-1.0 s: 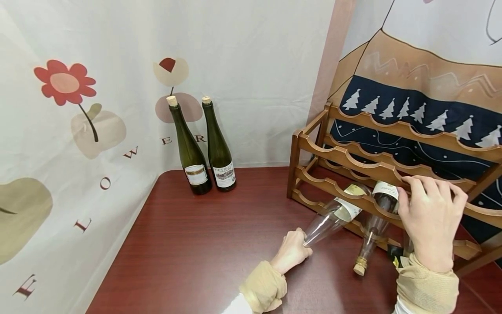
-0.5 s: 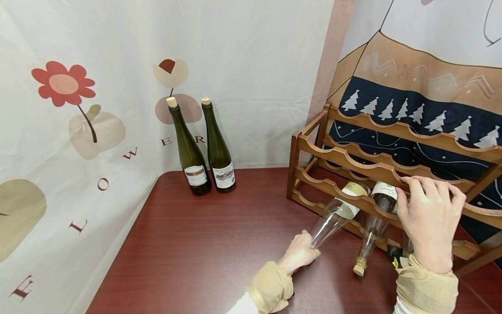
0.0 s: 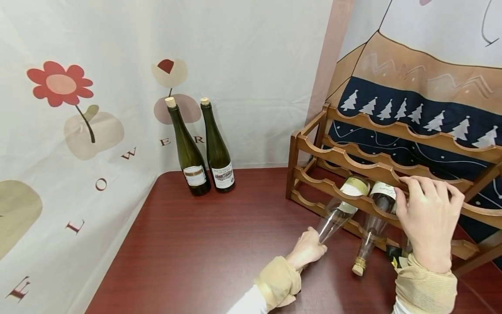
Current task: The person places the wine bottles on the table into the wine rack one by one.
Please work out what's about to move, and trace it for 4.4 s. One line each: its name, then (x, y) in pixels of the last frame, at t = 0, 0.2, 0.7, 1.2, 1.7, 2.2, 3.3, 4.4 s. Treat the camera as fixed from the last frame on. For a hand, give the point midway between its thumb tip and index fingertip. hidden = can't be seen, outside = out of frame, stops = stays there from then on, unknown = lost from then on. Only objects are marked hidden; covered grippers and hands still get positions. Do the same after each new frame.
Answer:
clear glass wine bottle with cork: (340, 215) (340, 214) (342, 209) (343, 205) stops
left hand: (311, 240) (313, 238) (319, 233) (326, 230) (329, 227) (331, 224) (322, 227) (324, 226)

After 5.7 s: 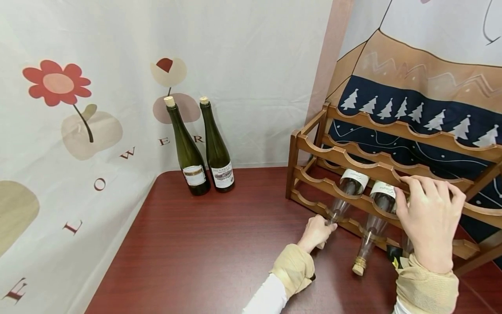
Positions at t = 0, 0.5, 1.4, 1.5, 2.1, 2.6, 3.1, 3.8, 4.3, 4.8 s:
left hand: (328, 230) (327, 230) (327, 229) (325, 228) (299, 203) (251, 154) (202, 120) (207, 121) (206, 124) (208, 131)

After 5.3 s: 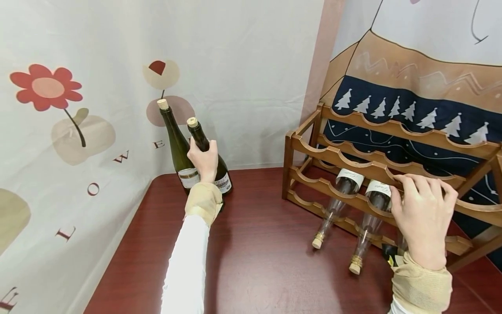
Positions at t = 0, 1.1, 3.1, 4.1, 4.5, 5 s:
dark green wine bottle with white illustrated label: (217, 163) (210, 176) (209, 205) (235, 207) (246, 207) (251, 210)
left hand: (201, 139) (192, 160) (162, 205) (181, 202) (192, 201) (199, 200)

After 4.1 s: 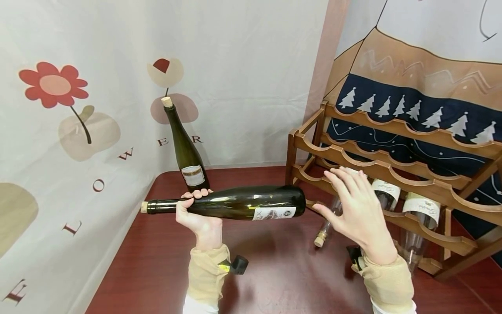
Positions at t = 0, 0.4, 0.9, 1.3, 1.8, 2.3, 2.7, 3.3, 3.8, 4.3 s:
dark green wine bottle with white illustrated label: (238, 204) (248, 205) (254, 208) (255, 210) (257, 211) (259, 211) (261, 210) (267, 205) (281, 196) (288, 192)
left hand: (184, 199) (195, 198) (202, 197) (205, 197) (209, 198) (211, 199) (214, 198) (220, 191) (240, 182) (244, 199)
right hand: (314, 189) (285, 204) (274, 214) (273, 215) (273, 216) (277, 214) (280, 213) (285, 210) (299, 202) (304, 198)

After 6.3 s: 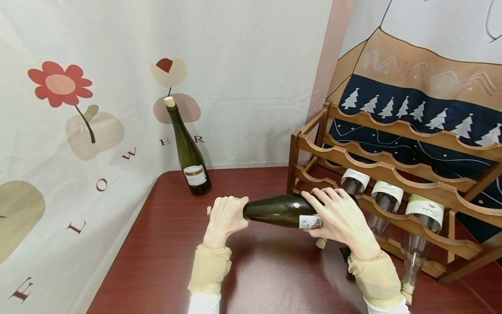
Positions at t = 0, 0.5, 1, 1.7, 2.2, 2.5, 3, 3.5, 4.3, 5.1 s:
dark green wine bottle with white illustrated label: (282, 211) (281, 212) (281, 210) (282, 209) (279, 210) (276, 210) (273, 210) (270, 209) (272, 206) (275, 204)
left hand: (234, 214) (232, 215) (232, 215) (230, 216) (229, 217) (227, 218) (225, 218) (223, 219) (223, 220) (227, 221)
right hand: (298, 212) (296, 214) (295, 213) (339, 179) (375, 171) (384, 171) stops

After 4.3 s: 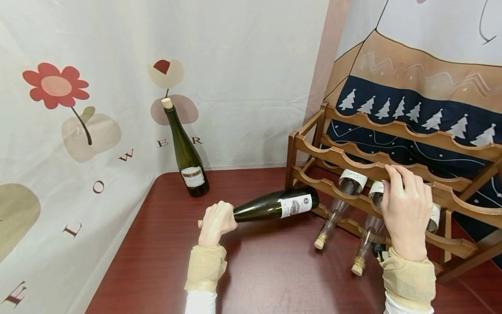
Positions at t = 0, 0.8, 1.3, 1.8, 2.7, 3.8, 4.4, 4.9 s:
dark green wine bottle with white illustrated label: (270, 207) (273, 205) (276, 205) (282, 204) (289, 205) (296, 205) (300, 202) (305, 197)
left hand: (221, 222) (225, 222) (229, 223) (237, 225) (252, 231) (269, 235) (277, 234) (283, 228)

